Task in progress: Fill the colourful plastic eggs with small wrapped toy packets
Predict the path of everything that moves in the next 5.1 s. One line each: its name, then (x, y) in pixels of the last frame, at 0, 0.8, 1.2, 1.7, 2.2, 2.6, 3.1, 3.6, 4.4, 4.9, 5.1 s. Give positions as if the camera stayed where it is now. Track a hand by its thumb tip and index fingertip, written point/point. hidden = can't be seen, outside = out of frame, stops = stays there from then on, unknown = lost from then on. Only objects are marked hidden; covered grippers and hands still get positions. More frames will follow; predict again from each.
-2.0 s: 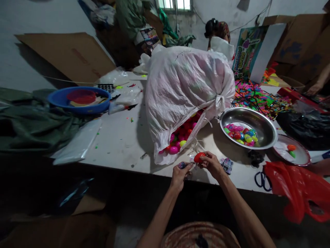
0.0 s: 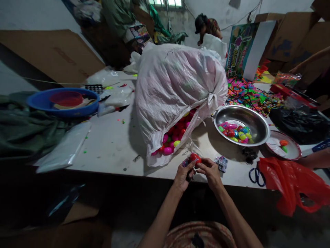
bunch of small printed packets: (186, 163) (189, 164) (174, 174) (165, 167) (176, 166) (178, 165) (180, 164) (182, 164) (186, 163) (191, 161) (192, 161)
red plastic egg: (195, 159) (198, 160) (237, 133) (240, 136) stops
yellow plastic egg: hidden hidden hidden hidden (185, 160) (194, 155) (198, 161) (197, 163) (196, 161) (198, 159) (208, 150)
left hand: (194, 161)/(194, 159) (198, 161)/(199, 161) (177, 164)/(176, 161) (172, 165)/(168, 165) (186, 165)/(183, 163) (187, 161)/(183, 166) (185, 158)/(183, 166) (190, 159)/(190, 159) (195, 161)/(195, 161) (202, 162)/(200, 163) (201, 159)/(200, 157)
right hand: (199, 164)/(199, 160) (198, 165)/(199, 156) (217, 136)/(221, 128) (180, 147)/(176, 142) (189, 162)/(187, 159) (198, 156)/(197, 155) (202, 162)/(200, 159) (198, 167)/(199, 161) (196, 167)/(200, 160) (201, 165)/(200, 158) (211, 154)/(212, 147)

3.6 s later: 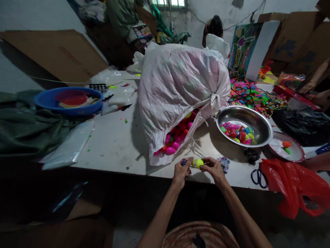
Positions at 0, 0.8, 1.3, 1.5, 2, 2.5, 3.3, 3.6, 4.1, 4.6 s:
bunch of small printed packets: (184, 163) (188, 162) (193, 161) (194, 161) (167, 166) (167, 168) (180, 169) (177, 168) (182, 168) (186, 169)
yellow plastic egg: (199, 163) (198, 161) (200, 159) (210, 150) (235, 138) stops
pink plastic egg: hidden hidden hidden hidden hidden (181, 155) (197, 161) (195, 162) (195, 167) (196, 169)
left hand: (192, 159)/(192, 159) (197, 160)/(197, 161) (204, 162)/(202, 163) (203, 159)/(202, 157) (172, 165)/(170, 164) (175, 164)/(173, 163) (186, 162)/(184, 169) (182, 160)/(181, 168) (188, 162)/(187, 170) (193, 165)/(194, 168)
right hand: (200, 167)/(200, 161) (198, 166)/(202, 160) (202, 165)/(202, 158) (213, 155)/(214, 148) (171, 153)/(169, 150) (180, 155)/(181, 150) (197, 161)/(198, 158) (195, 163)/(198, 159) (196, 169)/(198, 164) (198, 173)/(201, 167)

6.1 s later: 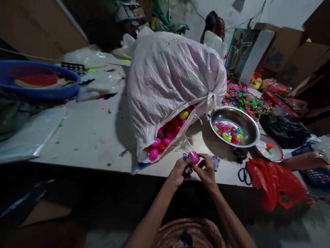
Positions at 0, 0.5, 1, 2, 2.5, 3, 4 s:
bunch of small printed packets: (185, 158) (177, 166) (152, 166) (165, 165) (171, 165) (176, 162) (178, 158)
pink plastic egg: (193, 158) (228, 135) hidden hidden hidden hidden hidden
left hand: (192, 157)/(191, 161) (181, 154)/(181, 153) (161, 162)/(156, 164) (170, 156)/(169, 160) (176, 156)/(178, 159) (184, 158)/(182, 163) (187, 156)/(184, 156)
right hand: (194, 163)/(197, 155) (227, 140)/(232, 134) (158, 147)/(156, 143) (183, 159)/(184, 160) (186, 162)/(185, 153) (190, 163)/(189, 159) (189, 162)/(192, 157)

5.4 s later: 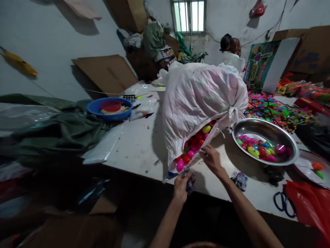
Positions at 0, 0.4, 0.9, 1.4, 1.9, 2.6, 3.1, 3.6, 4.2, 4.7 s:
bunch of small printed packets: (189, 180) (178, 177) (183, 175) (192, 178) (195, 178) (205, 187) (208, 184) (210, 181) (186, 178) (179, 173)
pink plastic egg: hidden hidden (203, 164) (206, 168) (206, 168) (210, 171) (213, 166) (219, 163) hidden hidden
left hand: (192, 171)/(190, 171) (185, 173)/(181, 172) (190, 169)/(188, 172) (193, 166)/(193, 170) (197, 166)/(198, 171) (210, 172)/(209, 171) (214, 169)/(212, 168) (216, 170)/(216, 169) (189, 171)/(186, 170) (185, 171)/(184, 170)
right hand: (203, 151)/(202, 150) (190, 155)/(188, 153) (204, 164)/(206, 161) (206, 171)/(208, 165) (209, 172)/(209, 165) (211, 178)/(215, 171) (215, 173)/(218, 169) (223, 166)/(223, 160) (189, 155)/(187, 154) (193, 156)/(194, 152)

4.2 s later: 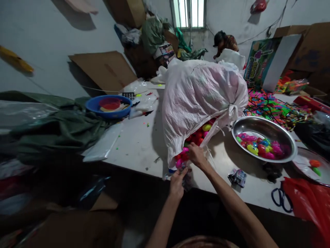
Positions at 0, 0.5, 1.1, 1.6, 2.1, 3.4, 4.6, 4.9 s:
bunch of small printed packets: (186, 176) (179, 171) (193, 175) (199, 179) (203, 182) (207, 176) (197, 174) (195, 172)
pink plastic egg: hidden (194, 155) (206, 164) (206, 170) (208, 166) (254, 143) hidden hidden
pink plastic egg: hidden hidden hidden hidden hidden hidden (210, 162) (215, 168)
left hand: (189, 168)/(186, 168) (185, 168)/(184, 167) (195, 164)/(196, 168) (202, 164)/(203, 162) (208, 167)/(207, 164) (208, 169)/(207, 164) (202, 169)/(200, 169) (198, 165)/(197, 170)
right hand: (188, 152)/(187, 152) (193, 154)/(194, 150) (208, 166)/(210, 164) (208, 172)/(210, 169) (210, 173)/(212, 168) (250, 148)/(255, 139) (209, 162)/(208, 160) (216, 162)/(214, 159)

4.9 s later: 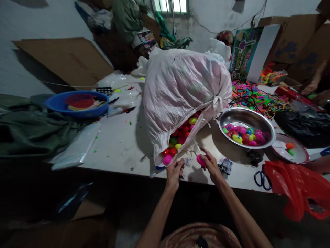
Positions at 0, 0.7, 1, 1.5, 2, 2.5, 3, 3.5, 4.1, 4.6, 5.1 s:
bunch of small printed packets: (181, 167) (188, 175) (192, 174) (195, 173) (190, 171) (165, 173) (168, 168) (180, 169) (183, 170) (190, 174) (193, 174)
pink plastic egg: (201, 161) (195, 163) (196, 160) (195, 158) (252, 137) hidden hidden hidden hidden hidden hidden
red plastic egg: hidden hidden hidden hidden hidden hidden (178, 160) (198, 157) (194, 162) (195, 161) (196, 159)
left hand: (184, 159)/(183, 165) (190, 160)/(191, 159) (194, 160)/(194, 159) (199, 161)/(198, 160) (190, 166)/(188, 160) (170, 167)/(169, 167) (177, 168)/(173, 160) (184, 162)/(182, 167) (187, 159)/(187, 164) (195, 161)/(194, 158) (199, 162)/(197, 159)
right hand: (202, 155)/(200, 152) (197, 164)/(199, 162) (197, 166)/(200, 161) (198, 166)/(200, 155) (247, 137)/(256, 131) (169, 152)/(167, 152) (177, 161)/(178, 157) (198, 157)/(200, 156) (194, 165)/(196, 161) (197, 167)/(199, 163) (198, 167)/(201, 161)

